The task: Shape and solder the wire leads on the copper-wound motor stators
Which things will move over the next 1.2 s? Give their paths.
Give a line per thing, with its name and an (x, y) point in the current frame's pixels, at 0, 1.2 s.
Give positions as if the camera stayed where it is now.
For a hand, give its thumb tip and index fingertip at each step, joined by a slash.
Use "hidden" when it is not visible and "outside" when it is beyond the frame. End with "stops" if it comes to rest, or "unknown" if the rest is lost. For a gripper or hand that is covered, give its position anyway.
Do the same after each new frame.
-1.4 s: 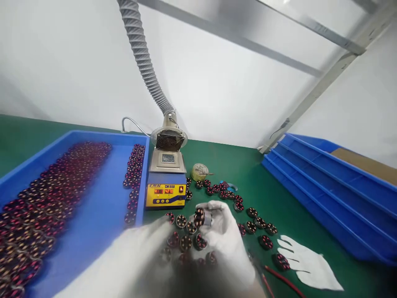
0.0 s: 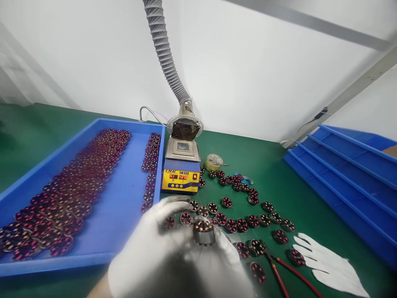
left hand: (189, 229)/(192, 210) (201, 252)/(206, 229)
right hand: (214, 228)/(195, 221) (206, 225)/(193, 220)

